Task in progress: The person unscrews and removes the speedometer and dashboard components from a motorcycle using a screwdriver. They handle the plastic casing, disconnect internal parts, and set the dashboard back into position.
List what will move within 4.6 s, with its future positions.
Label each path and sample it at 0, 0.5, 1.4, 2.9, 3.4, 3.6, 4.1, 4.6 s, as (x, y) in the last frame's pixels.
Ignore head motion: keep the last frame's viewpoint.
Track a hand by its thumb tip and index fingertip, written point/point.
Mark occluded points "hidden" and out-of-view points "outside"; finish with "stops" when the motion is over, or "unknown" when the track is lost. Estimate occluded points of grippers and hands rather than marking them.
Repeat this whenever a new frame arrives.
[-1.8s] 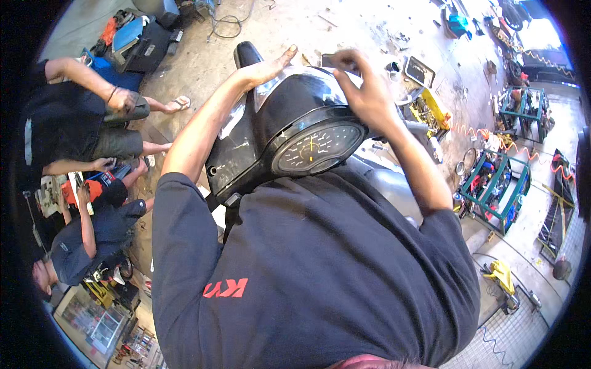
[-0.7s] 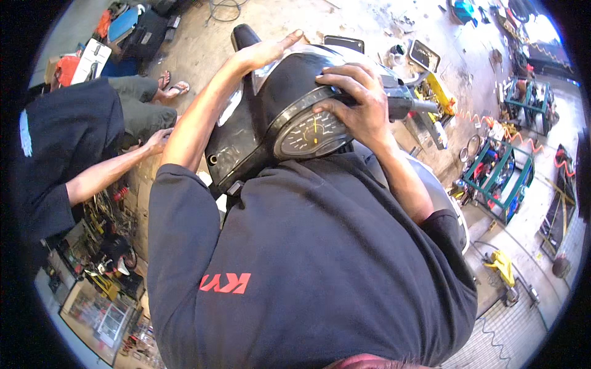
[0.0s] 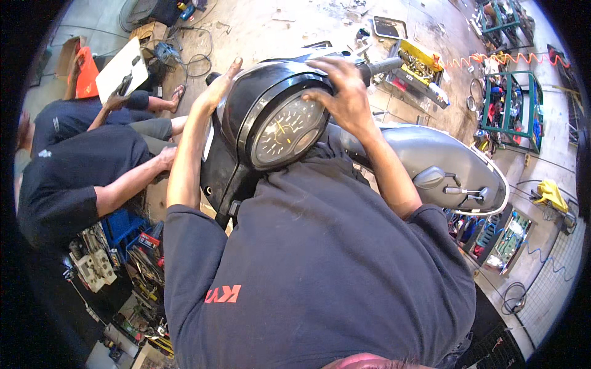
black handlebar casing with speedometer: (275, 111) (277, 114) (253, 103) (263, 103) (264, 106) (265, 105) (260, 107) (280, 115)
small metal screw: hidden hidden hidden hidden hidden hidden (322, 109) (309, 97)
left hand: (243, 56)/(250, 74) (237, 66)/(240, 64) (232, 53)/(242, 68) (234, 58)/(236, 61) (238, 59)/(237, 63) (236, 59)/(236, 66) (231, 57)/(234, 68) (271, 66)/(272, 50)
right hand: (307, 94)/(314, 64) (299, 94)/(290, 72) (447, 185)/(452, 182) (446, 185)/(454, 179) (450, 183)/(454, 181) (457, 178)/(461, 180) (325, 113)/(334, 102) (312, 108)/(342, 92)

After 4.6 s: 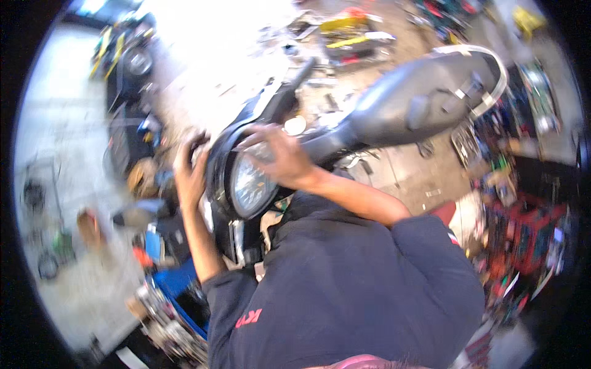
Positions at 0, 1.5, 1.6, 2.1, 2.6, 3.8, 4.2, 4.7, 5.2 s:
black handlebar casing with speedometer: (242, 172) (242, 172) (242, 172) (242, 172) (242, 172) (242, 172) (242, 172) (258, 175) (263, 179)
long screwdriver with dark handle: (461, 104) (407, 101) (333, 131) (250, 159) (248, 161) (256, 155) (289, 155) (297, 155) (287, 149)
small metal screw: (237, 149) (204, 141) (209, 139) (214, 143) (213, 146) (210, 138) (245, 135) (257, 142) (258, 143)
left hand: (209, 148)/(203, 138) (197, 142)/(202, 133) (203, 141)/(208, 135) (206, 144)/(214, 140) (205, 145)/(213, 140) (207, 138)/(215, 137) (220, 127)/(230, 122) (234, 117)/(241, 129) (232, 120)/(239, 126)
right hand: (249, 153)/(251, 128) (414, 120)/(415, 109) (358, 142)/(360, 121) (301, 167)/(292, 143) (300, 170)/(292, 145) (298, 175)/(296, 149) (319, 176)/(321, 154) (325, 176)/(325, 157) (321, 171)/(318, 149)

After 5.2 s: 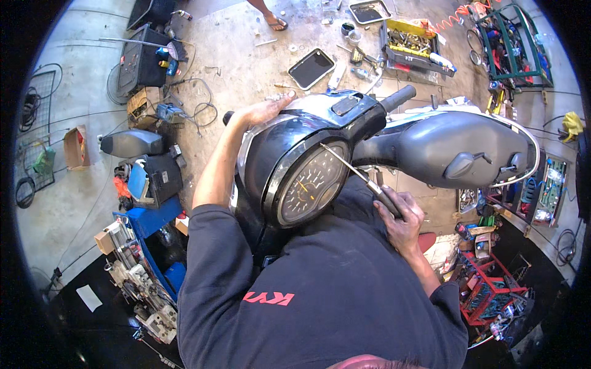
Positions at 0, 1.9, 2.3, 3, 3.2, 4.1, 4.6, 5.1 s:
black handlebar casing with speedometer: (295, 168) (307, 181) (311, 182) (303, 178) (305, 177) (308, 179) (306, 178) (306, 175)
long screwdriver with dark handle: (373, 187) (373, 205) (373, 197) (371, 191) (374, 193) (370, 188) stops
left hand: (293, 97)/(292, 102) (294, 102)/(289, 114) (295, 100)/(296, 103) (288, 103)/(285, 110) (291, 103)/(285, 114) (293, 99)/(282, 122) (293, 98)/(283, 121) (296, 97)/(287, 119)
right hand: (377, 204)/(386, 185) (374, 221)/(381, 203) (374, 215)/(383, 195) (375, 208)/(388, 192) (377, 211)/(387, 195) (375, 205)/(386, 187) (374, 209)/(386, 193) (383, 203)/(390, 193)

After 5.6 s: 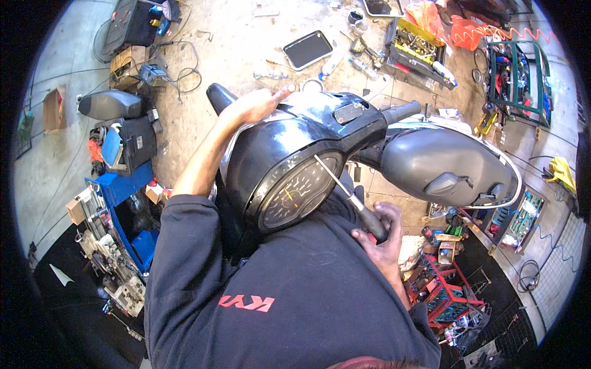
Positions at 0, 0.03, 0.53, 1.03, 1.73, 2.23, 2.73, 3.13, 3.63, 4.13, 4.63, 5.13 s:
left hand: (289, 89)/(274, 106) (289, 88)/(274, 107) (289, 92)/(278, 104) (288, 90)/(273, 106) (288, 89)/(280, 96) (329, 90)/(327, 82) (335, 90)/(319, 85) (331, 88)/(312, 85) (333, 89)/(312, 86) (340, 85)/(308, 88) (337, 87)/(308, 90) (335, 87)/(303, 89)
right hand: (360, 223)/(378, 207) (358, 223)/(377, 208) (362, 219)/(372, 206) (368, 220)/(381, 207) (363, 227)/(381, 215) (360, 219)/(366, 208) (361, 224)/(377, 209) (368, 222)/(384, 206) (371, 216)/(386, 203) stops

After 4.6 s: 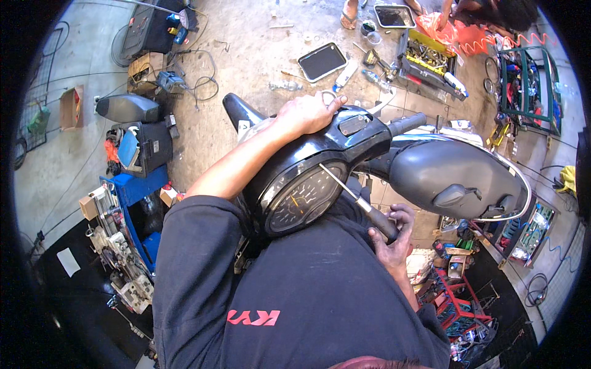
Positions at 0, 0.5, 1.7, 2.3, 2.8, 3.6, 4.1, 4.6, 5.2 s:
black handlebar casing with speedometer: (295, 178) (295, 178) (291, 179) (289, 179) (288, 177) (298, 186) (294, 185) (296, 190) (297, 190)
long screwdriver with dark handle: (364, 204) (365, 203) (361, 203) (355, 206) stops
left hand: (344, 100)/(318, 103) (343, 100)/(314, 101) (347, 103)/(330, 96) (390, 110)/(371, 95) (368, 129)/(370, 108) (347, 145)/(361, 107) (338, 139)/(338, 104) (305, 164)/(313, 128) (306, 163)/(312, 128)
right hand: (374, 227)/(389, 213) (377, 225)/(389, 215) (366, 227)/(384, 215) (360, 230)/(378, 219) (359, 227)/(376, 217) (358, 231)/(378, 218) (354, 229)/(375, 215) (358, 228)/(374, 217) (357, 230)/(378, 222)

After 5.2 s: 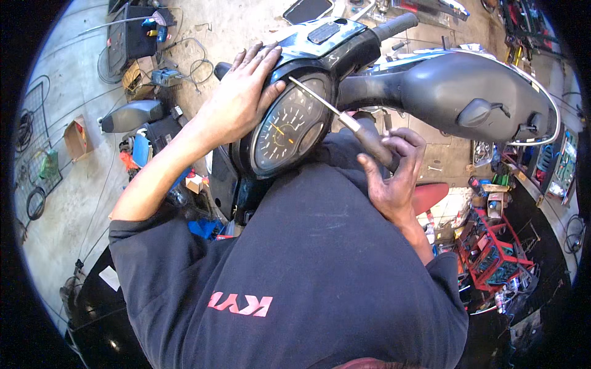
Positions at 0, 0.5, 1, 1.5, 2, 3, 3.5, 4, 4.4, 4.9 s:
black handlebar casing with speedometer: (279, 118) (279, 118) (278, 117) (278, 116) (278, 116) (278, 117) (278, 111) (287, 109) (289, 108) (291, 106)
long screwdriver with dark handle: (349, 121) (348, 121) (350, 120) (351, 118) (350, 121) (352, 120) (356, 119) (359, 120) (363, 116) (363, 115)
right hand: (363, 153)/(386, 137) (365, 154)/(386, 135) (363, 152)/(384, 136) (365, 149)/(379, 133) (367, 154)/(383, 137) (366, 145)/(373, 124) (370, 147)/(379, 127) (370, 145)/(372, 124) (371, 139)/(377, 118) (373, 135)/(370, 115)

